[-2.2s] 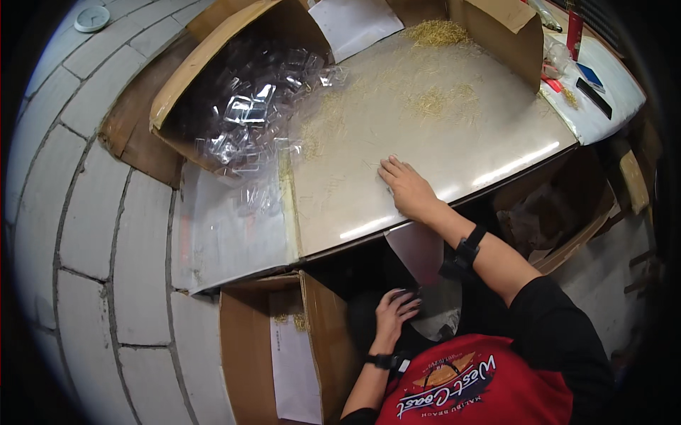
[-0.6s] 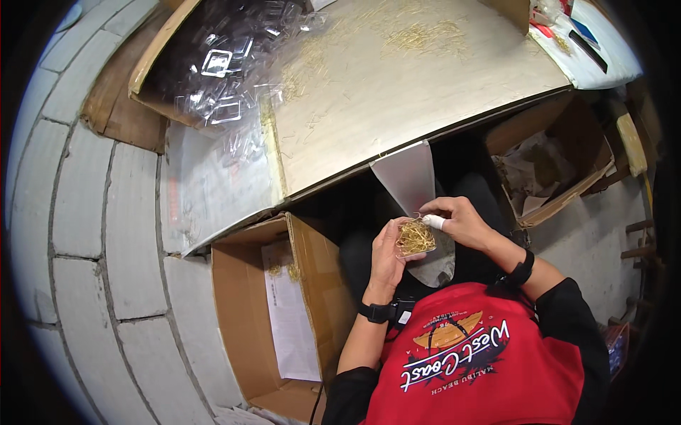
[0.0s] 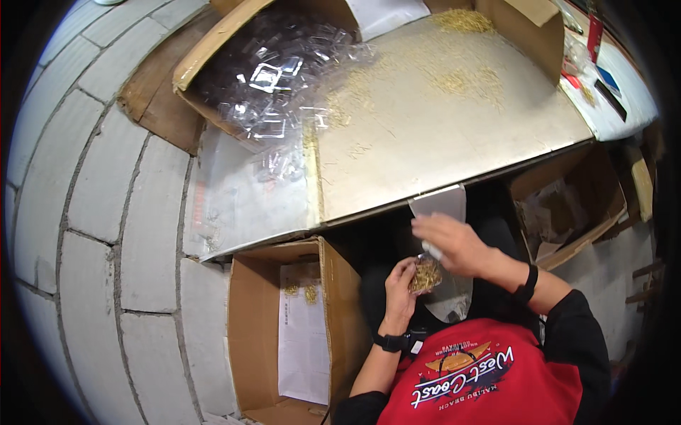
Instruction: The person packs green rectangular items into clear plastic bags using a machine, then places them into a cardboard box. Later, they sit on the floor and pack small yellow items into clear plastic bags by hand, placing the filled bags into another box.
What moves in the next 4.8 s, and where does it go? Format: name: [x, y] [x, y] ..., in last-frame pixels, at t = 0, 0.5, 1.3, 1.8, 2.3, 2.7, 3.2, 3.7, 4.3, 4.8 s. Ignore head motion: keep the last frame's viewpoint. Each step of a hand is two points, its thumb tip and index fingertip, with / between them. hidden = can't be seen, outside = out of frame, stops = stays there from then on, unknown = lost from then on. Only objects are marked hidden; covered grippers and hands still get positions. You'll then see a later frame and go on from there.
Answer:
clear plastic blister tray: [425, 275] [417, 286] [454, 267] [447, 284] [452, 275] [450, 269] [451, 269] [453, 271] [450, 274] [445, 268]
left hand: [412, 266]/[417, 260] [402, 277]/[413, 275] [437, 248]/[446, 247] [431, 263]/[449, 266] [431, 257]/[448, 254] [430, 251]/[445, 253] [439, 255]/[443, 255] [440, 255]/[445, 253] [434, 253]/[444, 253] [429, 253]/[440, 250]
right hand: [434, 247]/[420, 231] [359, 154]/[346, 147] [436, 210]/[423, 194] [475, 259]/[471, 252] [454, 255]/[450, 252] [459, 251]/[454, 243] [459, 249]/[459, 254] [465, 252]/[467, 248] [455, 261]/[447, 253] [451, 287]/[444, 250]

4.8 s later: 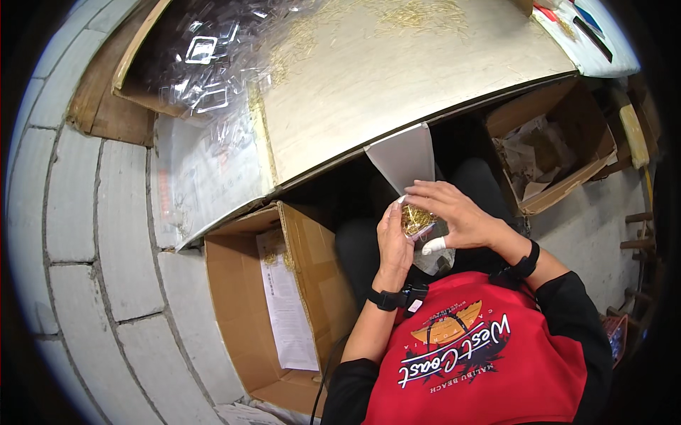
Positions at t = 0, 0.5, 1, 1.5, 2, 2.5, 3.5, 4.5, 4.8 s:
clear plastic blister tray: [417, 219] [421, 222] [412, 223] [409, 220] [421, 230] [407, 217] [303, 231] [303, 255] [303, 255]
left hand: [397, 204]/[410, 198] [400, 204]/[417, 199] [387, 206]/[402, 196] [381, 206]/[403, 201] [393, 210]/[416, 209] [383, 199]/[399, 198] [271, 228]/[288, 222] [318, 285]/[317, 282] [253, 168]/[255, 168]
right hand: [427, 241]/[411, 199] [426, 226]/[408, 201] [417, 239]/[399, 203] [431, 211]/[424, 162] [411, 209]/[408, 205] [430, 210]/[417, 184] [350, 262]/[307, 255] [398, 177]/[377, 162] [394, 9]/[401, 3]

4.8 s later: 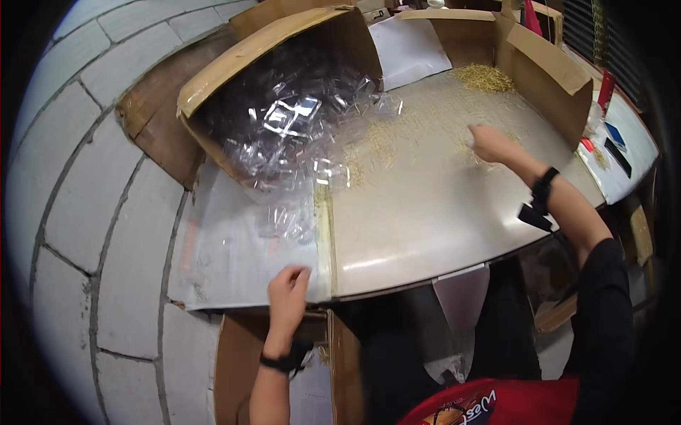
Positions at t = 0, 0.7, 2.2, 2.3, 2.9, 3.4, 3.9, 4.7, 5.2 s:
clear plastic blister tray: hidden [323, 177] [455, 344] [458, 341] [459, 340] [449, 346] [455, 341] [456, 340] [447, 359]
left hand: [306, 272]/[307, 272] [323, 192]/[315, 187] [439, 329]/[450, 325] [441, 326]/[454, 321] [443, 324]/[457, 325] [441, 332]/[446, 327] [440, 322]/[451, 321] [441, 323]/[452, 322] [434, 338]/[445, 336]
right hand: [467, 142]/[472, 136] [391, 200]/[383, 177] [439, 275]/[429, 250] [455, 296]/[445, 274] [427, 189]/[425, 171] [342, 195]/[341, 171] [419, 246]/[403, 226] [488, 328]/[477, 317] [465, 359]/[457, 345]

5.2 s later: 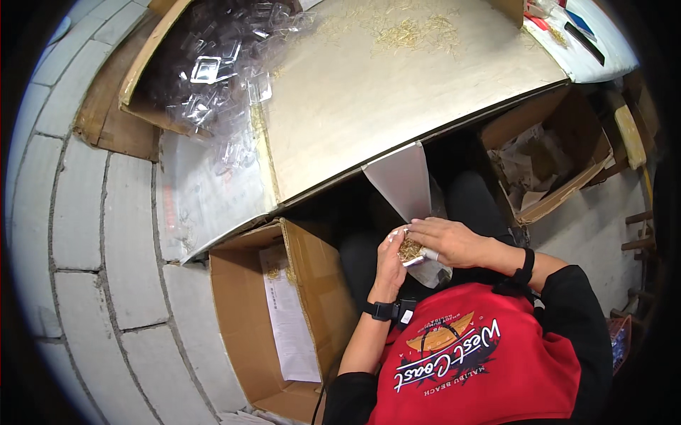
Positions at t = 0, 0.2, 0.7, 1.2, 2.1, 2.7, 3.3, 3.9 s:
clear plastic blister tray: [412, 251] [407, 240] [409, 238] [402, 240] [391, 250] [389, 252] [396, 247] [403, 246]
left hand: [397, 229]/[409, 227] [391, 224]/[403, 219] [389, 222]/[400, 214] [388, 230]/[392, 224] [391, 256]/[385, 240] [375, 246]/[385, 240] [384, 242]/[393, 236] [396, 244]/[397, 235]
right hand: [429, 249]/[414, 233] [431, 243]/[413, 228] [419, 247]/[403, 216] [435, 189]/[424, 171] [522, 49]/[528, 36] [537, 39]/[534, 31] [540, 41]/[537, 35] [539, 36]/[539, 36]

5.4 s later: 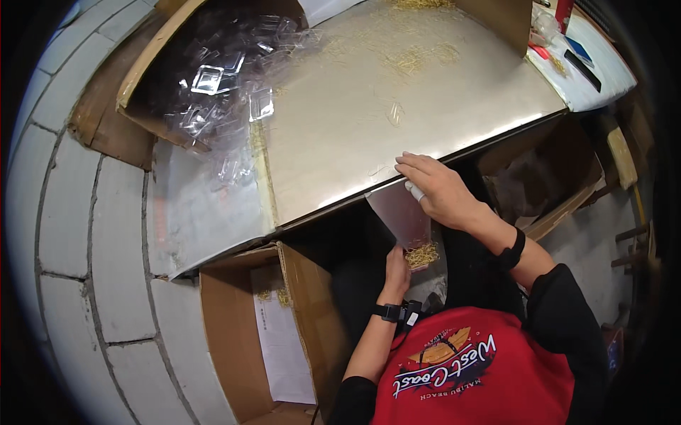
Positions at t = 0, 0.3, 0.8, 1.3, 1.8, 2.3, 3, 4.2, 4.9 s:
clear plastic blister tray: [421, 256] [421, 260] [414, 273] [411, 269] [405, 267] [401, 274] [273, 273] [305, 316] [305, 316]
bunch of gold safety pins: [417, 58] [417, 58] [417, 58] [417, 58] [417, 58] [417, 58] [417, 58] [417, 58] [402, 109]
left hand: [400, 239]/[415, 238] [397, 242]/[415, 241] [396, 260]/[406, 254] [386, 255]/[401, 249] [381, 255]/[398, 247] [380, 257]/[395, 247] [243, 264]/[264, 251] [260, 315]/[258, 309] [229, 179]/[222, 189]
right hand: [416, 187]/[403, 169] [445, 235]/[430, 222] [437, 255]/[424, 242] [439, 258]/[430, 240] [419, 287]/[413, 280] [424, 270]/[405, 259] [418, 235]/[407, 226] [437, 71]/[439, 60] [428, 122]/[415, 98]

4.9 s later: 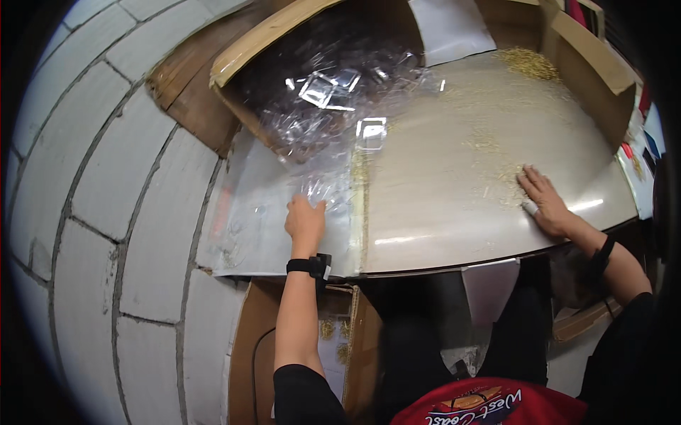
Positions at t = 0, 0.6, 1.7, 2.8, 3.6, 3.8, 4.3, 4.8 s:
clear plastic blister tray: [315, 193] [382, 277] [474, 327] [464, 330] [473, 330] [472, 346] [461, 340] [462, 342]
bunch of gold safety pins: [509, 186] [491, 220] [477, 333] [465, 332] [478, 335] [475, 350] stops
left hand: [315, 201]/[304, 208] [388, 278]/[376, 268] [459, 311]/[476, 313] [460, 317]/[464, 313] [465, 310]/[479, 316] [466, 323]/[478, 333] [456, 328]/[467, 326] [465, 330]/[469, 329]
right hand: [526, 205]/[520, 176] [500, 198]/[494, 185] [506, 320]/[497, 307] [512, 217]/[505, 189] [521, 323]/[514, 312] [499, 342]/[492, 330] [489, 357]/[490, 329] [487, 352]/[488, 339]

